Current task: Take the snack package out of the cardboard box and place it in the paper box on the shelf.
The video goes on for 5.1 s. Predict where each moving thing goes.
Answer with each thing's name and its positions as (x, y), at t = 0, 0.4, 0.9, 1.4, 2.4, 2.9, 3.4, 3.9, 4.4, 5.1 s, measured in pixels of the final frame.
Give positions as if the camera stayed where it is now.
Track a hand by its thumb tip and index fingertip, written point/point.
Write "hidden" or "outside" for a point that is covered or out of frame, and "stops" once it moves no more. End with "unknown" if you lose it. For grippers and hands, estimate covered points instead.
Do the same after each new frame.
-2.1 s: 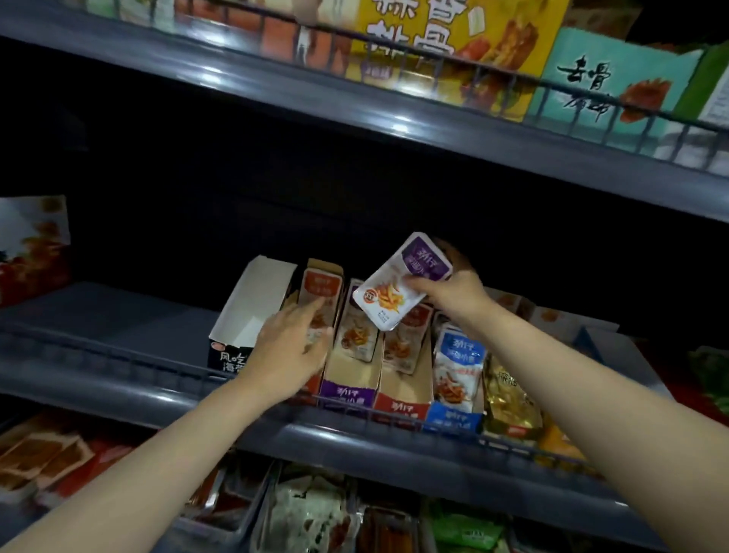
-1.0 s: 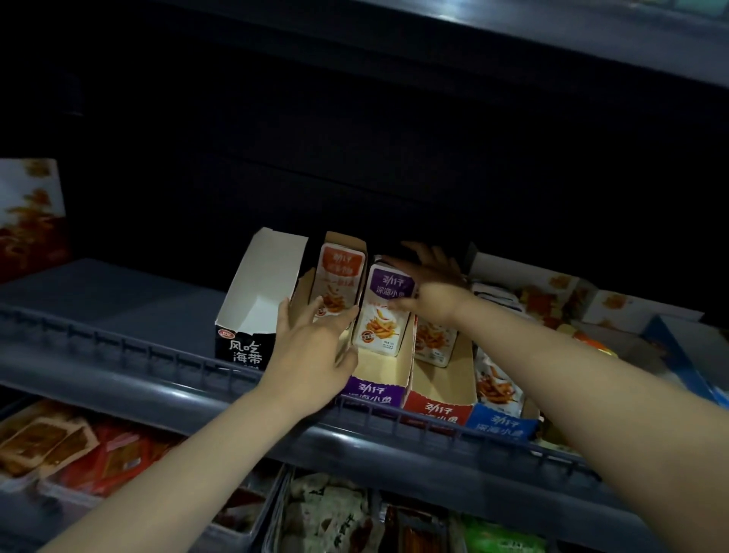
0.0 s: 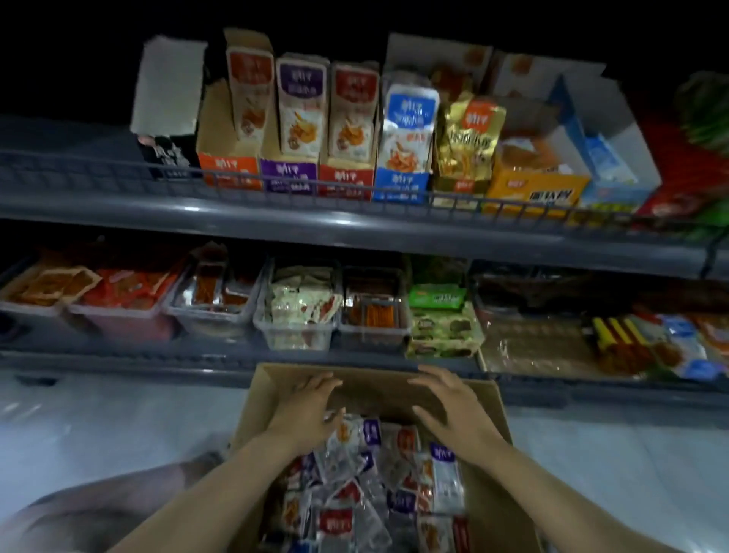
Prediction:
red and white snack packets: hidden hidden hidden (342, 508) (386, 442) (415, 400) (429, 359) (412, 354) (407, 367) (426, 345)
left hand: (349, 399)/(345, 368) (337, 464)/(327, 436) (333, 493)/(335, 474) (310, 502)/(323, 490) (363, 428)/(356, 409) (409, 400)/(407, 387) (402, 347)/(412, 349) (394, 338)/(404, 336) (384, 324)/(399, 334) (403, 345)/(411, 338)
right hand: (411, 406)/(404, 378) (407, 494)/(414, 460) (419, 515)/(419, 510) (345, 524)/(355, 478) (395, 408)/(393, 410) (443, 353)/(433, 357) (489, 321)/(485, 321) (473, 343)/(475, 346) (423, 378)/(428, 356) (462, 321)/(450, 332)

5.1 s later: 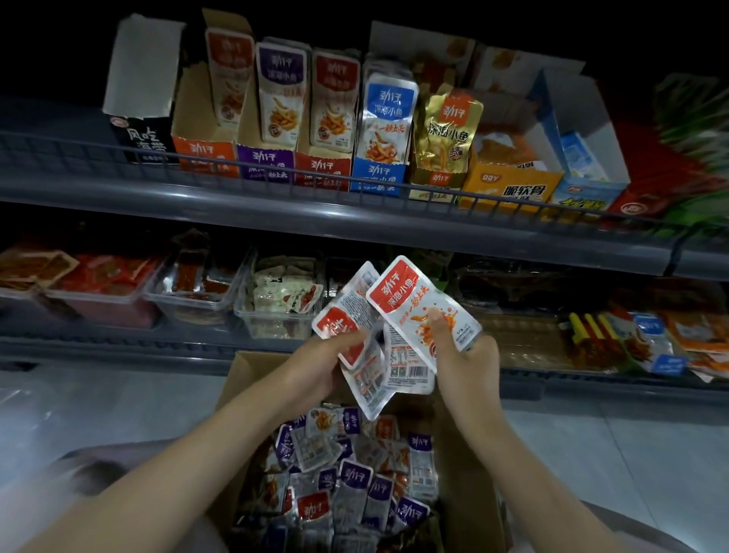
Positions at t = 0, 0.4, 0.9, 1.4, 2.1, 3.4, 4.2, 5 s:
red and white snack packets: (395, 333) (380, 342) (383, 350) (380, 330) (377, 350) (379, 344) (355, 232) (361, 54)
left hand: (373, 333)/(382, 327) (386, 332)/(396, 332) (390, 348)/(393, 331) (347, 295)/(357, 308) (350, 316)/(350, 325) (361, 321)/(369, 323) (359, 226)/(351, 166) (265, 19)/outside
right hand: (429, 311)/(417, 321) (406, 327)/(384, 329) (391, 330)/(390, 329) (412, 328)/(404, 330) (385, 334)/(377, 334) (395, 329)/(388, 327) (359, 172)/(362, 151) (347, 17)/outside

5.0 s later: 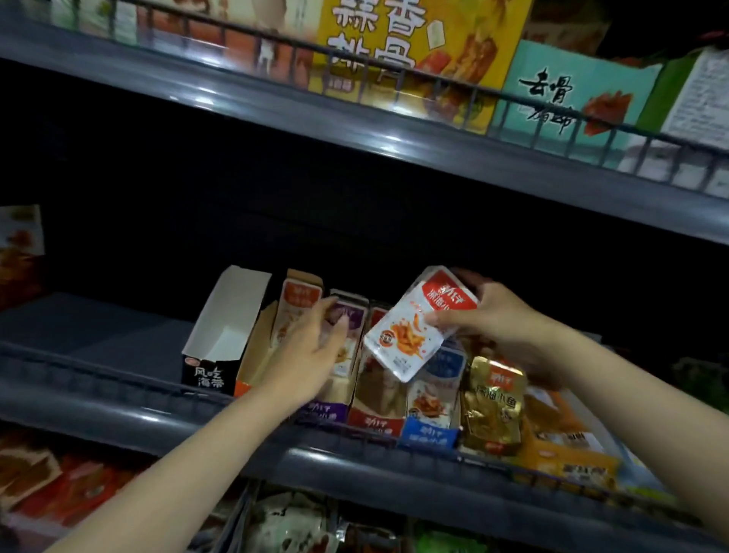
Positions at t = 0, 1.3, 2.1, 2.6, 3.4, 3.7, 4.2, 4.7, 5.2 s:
red and white snack packets: (419, 324) (381, 362) stops
left hand: (358, 317)/(346, 288) (363, 367)/(356, 337) outside outside outside outside outside outside outside
right hand: (424, 320)/(436, 286) (382, 357)/(375, 300) outside outside outside outside outside outside outside

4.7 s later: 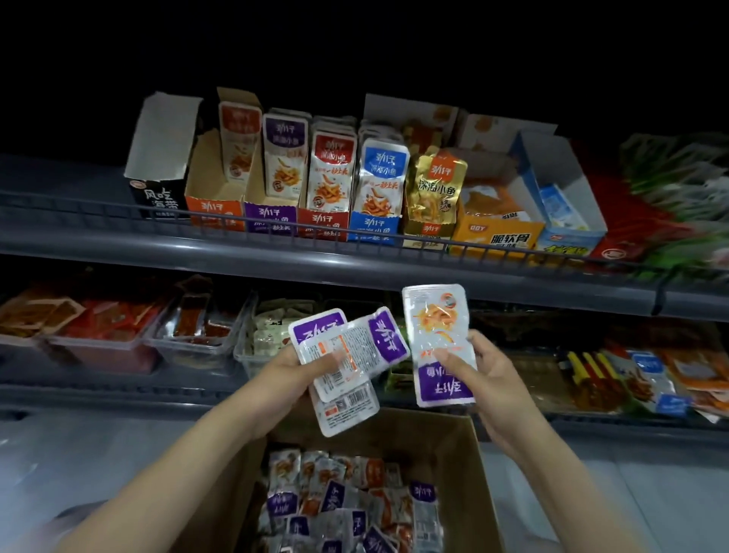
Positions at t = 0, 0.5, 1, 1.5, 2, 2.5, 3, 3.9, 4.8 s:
purple and white snack packets: (382, 357) (381, 372) (392, 358) (379, 400) (376, 411) (376, 400) (368, 382) (251, 170) (284, 155)
left hand: (343, 357)/(348, 347) (371, 394)/(367, 374) (358, 373)/(361, 353) (364, 360)/(374, 364) (380, 346)/(358, 354) (367, 358)/(372, 375) (364, 356)/(369, 341) (219, 138)/(237, 113) (249, 182)/(254, 141)
right hand: (435, 352)/(436, 335) (413, 367)/(408, 358) (441, 339)/(432, 337) (383, 389)/(386, 379) (382, 377)/(367, 377) (386, 368)/(388, 365) (370, 358)/(366, 344) (253, 160)/(250, 105) (282, 143)/(280, 93)

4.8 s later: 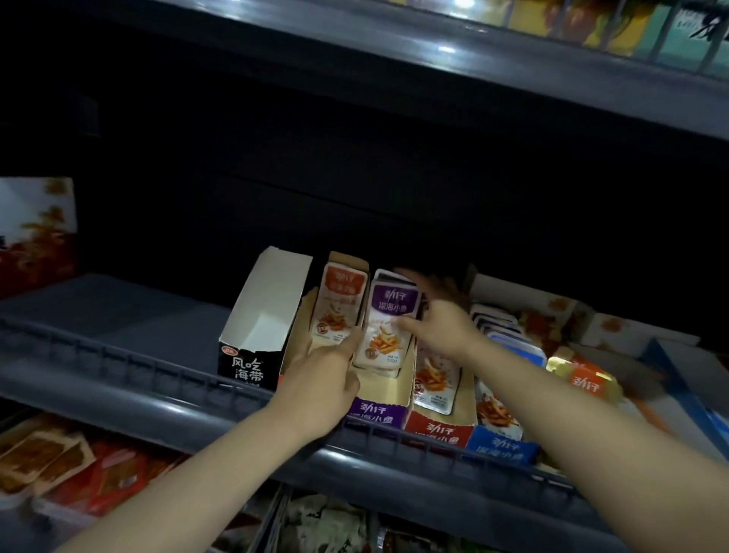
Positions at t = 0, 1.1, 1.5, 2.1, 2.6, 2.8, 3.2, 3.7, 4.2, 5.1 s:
left hand: (353, 363)/(366, 315) outside outside outside outside outside outside outside outside outside
right hand: (391, 316)/(397, 266) outside outside outside outside outside outside outside outside outside

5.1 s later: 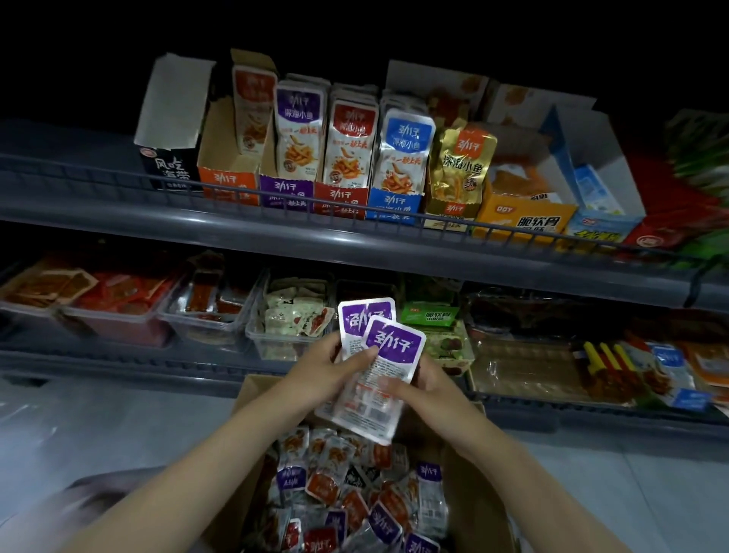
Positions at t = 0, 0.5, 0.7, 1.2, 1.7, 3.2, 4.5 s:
purple and white snack packets: (374, 372) (342, 362) (343, 360) (386, 379) (389, 361) (316, 102) (310, 153)
left hand: (376, 348)/(377, 341) (395, 348)/(377, 342) (366, 344)/(377, 358) (391, 366)/(396, 376) (381, 335)/(387, 326) (232, 120)/(227, 86) (261, 152)/(258, 119)
right hand: (373, 372)/(375, 343) (366, 371)/(354, 355) (383, 352)/(380, 331) (398, 351)/(418, 303) (403, 313)/(403, 294) (298, 81)/(309, 26) (286, 130)/(294, 83)

